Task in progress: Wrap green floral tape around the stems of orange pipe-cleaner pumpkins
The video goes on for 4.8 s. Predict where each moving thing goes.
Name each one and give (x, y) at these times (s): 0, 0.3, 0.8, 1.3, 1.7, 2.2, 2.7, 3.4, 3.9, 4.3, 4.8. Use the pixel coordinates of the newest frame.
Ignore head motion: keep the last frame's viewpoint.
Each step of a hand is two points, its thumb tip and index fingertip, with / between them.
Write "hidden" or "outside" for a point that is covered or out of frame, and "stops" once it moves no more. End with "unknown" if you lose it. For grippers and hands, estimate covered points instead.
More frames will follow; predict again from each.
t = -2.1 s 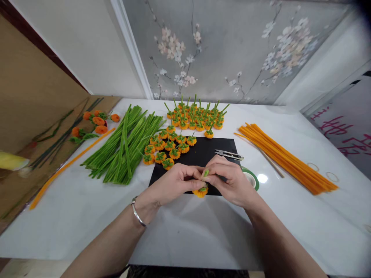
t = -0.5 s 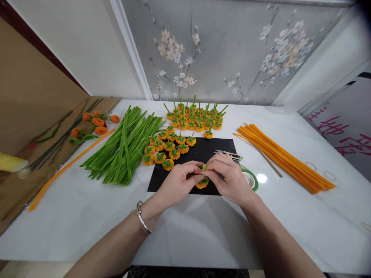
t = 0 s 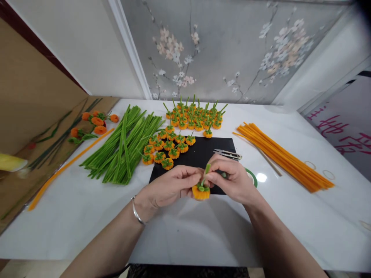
orange pipe-cleaner pumpkin with green stem: (201, 192) (201, 186) (203, 182) (204, 189) (205, 191) (209, 189) (207, 187) (206, 184) (204, 189) (206, 187) (201, 194)
left hand: (205, 178)/(209, 186) (210, 181)/(203, 169) (204, 174)/(205, 160) (205, 181)/(206, 171) (206, 186)/(207, 178) (207, 181)/(204, 174) (208, 180)/(205, 182) (208, 178)/(209, 176) (206, 184)/(202, 186) (209, 180)/(210, 184) (204, 185)/(207, 181)
right hand: (205, 175)/(208, 183) (203, 171)/(205, 176) (203, 168)/(205, 174) (206, 171)/(209, 180) (206, 174)/(208, 185) (205, 172)/(205, 177) (204, 171)/(203, 178) (205, 166)/(205, 172) (201, 173)/(201, 178) (204, 170)/(205, 176) (202, 174)/(205, 181)

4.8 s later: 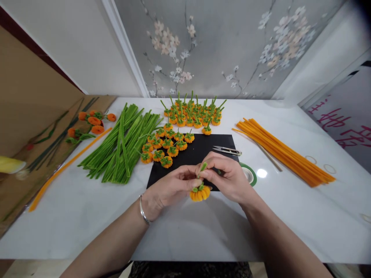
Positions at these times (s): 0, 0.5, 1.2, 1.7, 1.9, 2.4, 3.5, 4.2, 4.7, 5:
orange pipe-cleaner pumpkin with green stem: (200, 192) (207, 178) (202, 186) (203, 194) (199, 183) (196, 184) (196, 187) (193, 186) (195, 188) (194, 189)
left hand: (202, 183)/(206, 179) (201, 166)/(204, 171) (206, 181)/(205, 184) (206, 180)/(203, 190) (197, 162)/(202, 168) (205, 174)/(199, 173) (203, 169)/(202, 182) (205, 173)/(200, 181) (206, 174)/(202, 184) (206, 173)/(203, 186)
right hand: (200, 172)/(204, 179) (207, 162)/(209, 168) (202, 172)/(203, 178) (203, 173)/(209, 182) (204, 166)/(209, 173) (204, 168)/(201, 160) (202, 166)/(202, 170) (202, 168)/(200, 161) (202, 169)/(199, 163) (202, 169)/(198, 164)

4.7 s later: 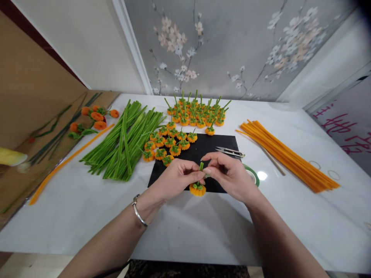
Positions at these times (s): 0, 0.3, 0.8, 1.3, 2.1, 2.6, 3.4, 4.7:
orange pipe-cleaner pumpkin with green stem: (198, 188) (196, 190) (196, 191) (197, 189) (194, 194) (194, 193) (183, 179) (170, 173)
roll of green floral tape: (250, 176) (250, 176) (250, 176) (250, 176) (250, 176) (250, 176) (239, 175) (236, 174)
left hand: (209, 175)/(204, 184) (209, 173)/(205, 186) (207, 169)/(206, 183) (208, 177)/(199, 179) (208, 179)/(204, 188) (208, 181)/(203, 185) (197, 167)/(193, 178) (180, 151)/(176, 164)
right hand: (205, 169)/(202, 163) (205, 169)/(202, 164) (205, 169)/(207, 172) (208, 172)/(201, 162) (207, 173)/(202, 177) (207, 172)/(200, 172) (219, 166)/(211, 158) (242, 168)/(240, 168)

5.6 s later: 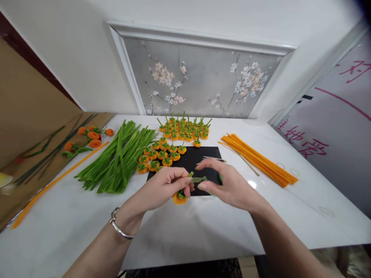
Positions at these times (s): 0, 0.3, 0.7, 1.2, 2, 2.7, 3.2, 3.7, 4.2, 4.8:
orange pipe-cleaner pumpkin with green stem: (180, 197) (181, 199) (188, 199) (189, 195) (188, 196) (186, 194) (187, 189) (184, 191) (186, 189) (187, 191)
left hand: (193, 180)/(189, 196) (195, 181)/(189, 197) (203, 179)/(197, 197) (203, 185)/(197, 176) (200, 179)/(196, 175) (202, 185)/(195, 178) (196, 177)/(191, 180) (195, 173)/(192, 180) (192, 172)/(190, 183) (198, 175)/(198, 174)
right hand: (203, 181)/(201, 171) (191, 182)/(192, 176) (203, 177)/(200, 181) (202, 175)/(199, 179) (200, 175)/(197, 178) (202, 176)/(194, 172) (202, 175)/(192, 168) (200, 174)/(193, 167) (199, 174)/(193, 171) (201, 173)/(197, 178)

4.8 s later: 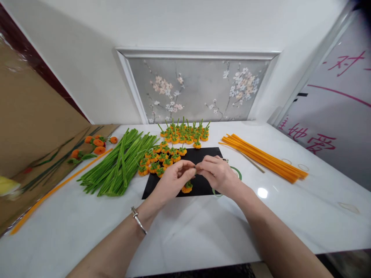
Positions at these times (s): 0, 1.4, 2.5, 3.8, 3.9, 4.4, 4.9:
orange pipe-cleaner pumpkin with green stem: (187, 187) (182, 192) (178, 196) (180, 197) (184, 196) (189, 197) (183, 198)
small metal thread snips: (220, 160) (220, 160) (220, 160) (214, 159) (214, 160) (218, 154) (205, 171)
left hand: (196, 169)/(197, 170) (198, 182)/(194, 173) (198, 182)/(195, 177) (194, 181)/(191, 179) (194, 180)/(191, 178) (193, 179)/(195, 178) (195, 179)/(189, 179)
right hand: (200, 168)/(197, 174) (198, 171)/(197, 178) (196, 175)/(198, 184) (214, 159)/(214, 156) (216, 162)/(213, 160) (219, 153)/(214, 155) (192, 178)/(191, 172)

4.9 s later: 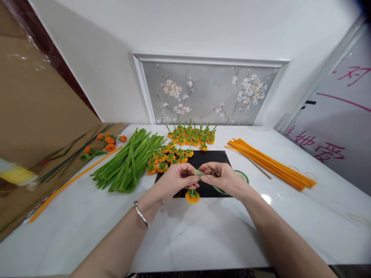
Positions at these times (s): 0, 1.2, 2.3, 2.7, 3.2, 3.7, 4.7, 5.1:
orange pipe-cleaner pumpkin with green stem: (192, 196) (200, 195) (194, 188) (193, 189) (194, 186) (196, 187) (192, 183) (191, 188)
small metal thread snips: (214, 171) (220, 169) (206, 182) (205, 182) (205, 181) (205, 179) (216, 159) (214, 164)
left hand: (204, 179)/(198, 178) (205, 177)/(199, 177) (196, 167)/(195, 171) (198, 167)/(195, 170) (195, 165)/(193, 168) (196, 165)/(194, 167) (197, 167)/(194, 169) (202, 174)/(195, 171)
right hand: (201, 178)/(199, 172) (210, 170)/(211, 173) (199, 168)/(203, 183) (199, 169)/(203, 183) (198, 170)/(204, 183) (199, 169)/(206, 181) (213, 160)/(213, 158) (211, 165)/(207, 164)

